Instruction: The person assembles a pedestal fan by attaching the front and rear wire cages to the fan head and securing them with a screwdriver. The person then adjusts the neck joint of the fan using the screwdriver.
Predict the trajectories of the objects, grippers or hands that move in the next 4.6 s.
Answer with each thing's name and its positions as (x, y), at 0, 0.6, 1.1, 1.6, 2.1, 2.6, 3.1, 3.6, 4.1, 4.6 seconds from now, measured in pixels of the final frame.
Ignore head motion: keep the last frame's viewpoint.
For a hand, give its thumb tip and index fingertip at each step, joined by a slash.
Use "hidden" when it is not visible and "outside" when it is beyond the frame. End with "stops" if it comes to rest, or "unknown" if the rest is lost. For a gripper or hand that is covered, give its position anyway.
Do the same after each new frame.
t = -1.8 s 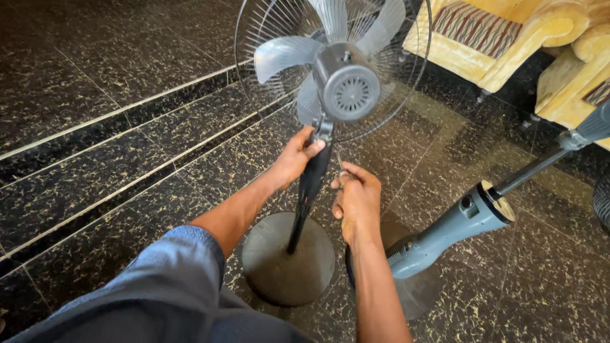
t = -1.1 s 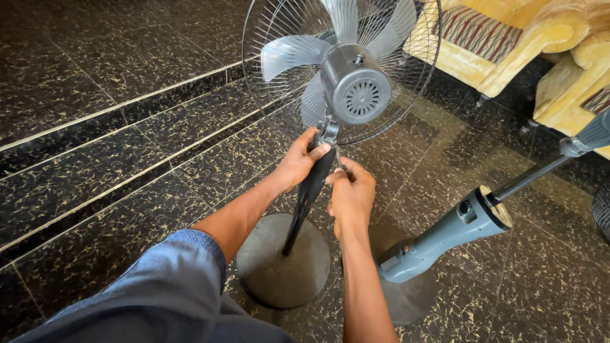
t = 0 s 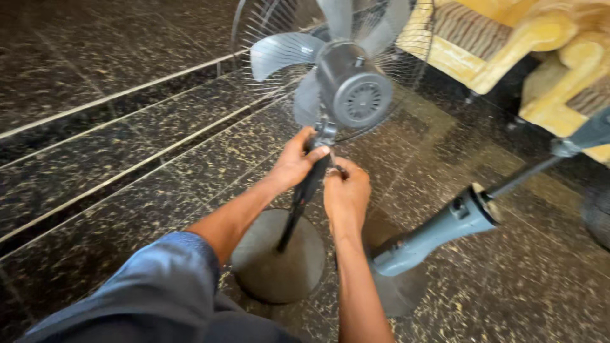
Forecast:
dark-handled screwdriver: (337, 168) (335, 167) (341, 183) (340, 172) (338, 184) (338, 174) (338, 175) (336, 182) (328, 184) (327, 184)
blue-gray pedestal fan with control panel: (486, 198) (486, 198) (486, 198) (486, 198) (486, 198) (486, 198) (486, 198) (499, 190) (494, 200) (527, 228)
left hand: (328, 151)/(322, 138) (328, 155)/(322, 141) (332, 155)/(326, 140) (342, 157)/(332, 145) (339, 151)/(335, 144) (335, 155)/(324, 144) (336, 165)/(335, 177) (335, 155)/(340, 165) (329, 155)/(334, 166) (328, 156)/(332, 167)
right hand: (333, 168)/(330, 158) (333, 167)/(327, 161) (344, 177)/(334, 164) (332, 175)/(338, 171) (345, 177)/(331, 173) (332, 181)/(343, 168) (341, 180)/(369, 152) (510, 176)/(525, 170) (520, 191)/(518, 189) (560, 219)/(562, 221)

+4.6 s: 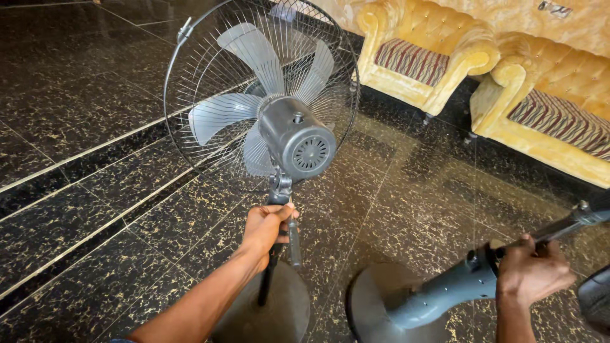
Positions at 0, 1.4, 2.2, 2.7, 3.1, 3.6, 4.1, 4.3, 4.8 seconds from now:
dark-handled screwdriver: (294, 235) (287, 231) (290, 236) (290, 238) (294, 241) (294, 241) (300, 243) (298, 243) (306, 232)
blue-gray pedestal fan with control panel: (498, 257) (488, 266) (490, 276) (492, 273) (498, 280) (497, 277) (485, 284) stops
left hand: (292, 206)/(297, 217) (284, 203)/(289, 212) (287, 206)/(291, 217) (288, 209)/(293, 217) (292, 213)/(297, 221) (293, 211)/(298, 222) (297, 212)/(301, 224) (296, 214)/(301, 225) (293, 210)/(284, 195)
right hand: (526, 244)/(528, 246) (491, 299)/(510, 283) (499, 319)/(507, 295) (498, 319)/(509, 294) (506, 327)/(517, 300) (511, 326)/(514, 306) (336, 251)/(329, 243) (308, 239)/(292, 245) (315, 232)/(308, 228)

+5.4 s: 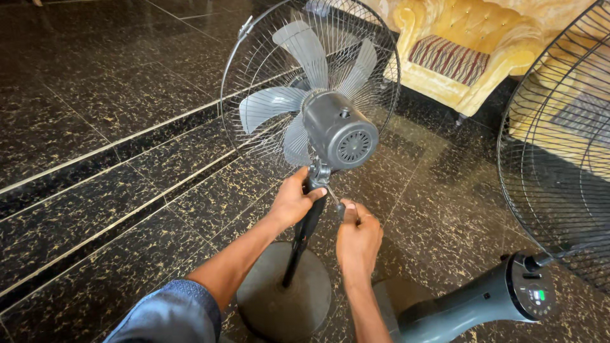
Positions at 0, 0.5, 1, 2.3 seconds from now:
right hand: (350, 203)/(347, 200) (351, 203)/(352, 202) (343, 208)/(352, 198) (339, 212)/(349, 194)

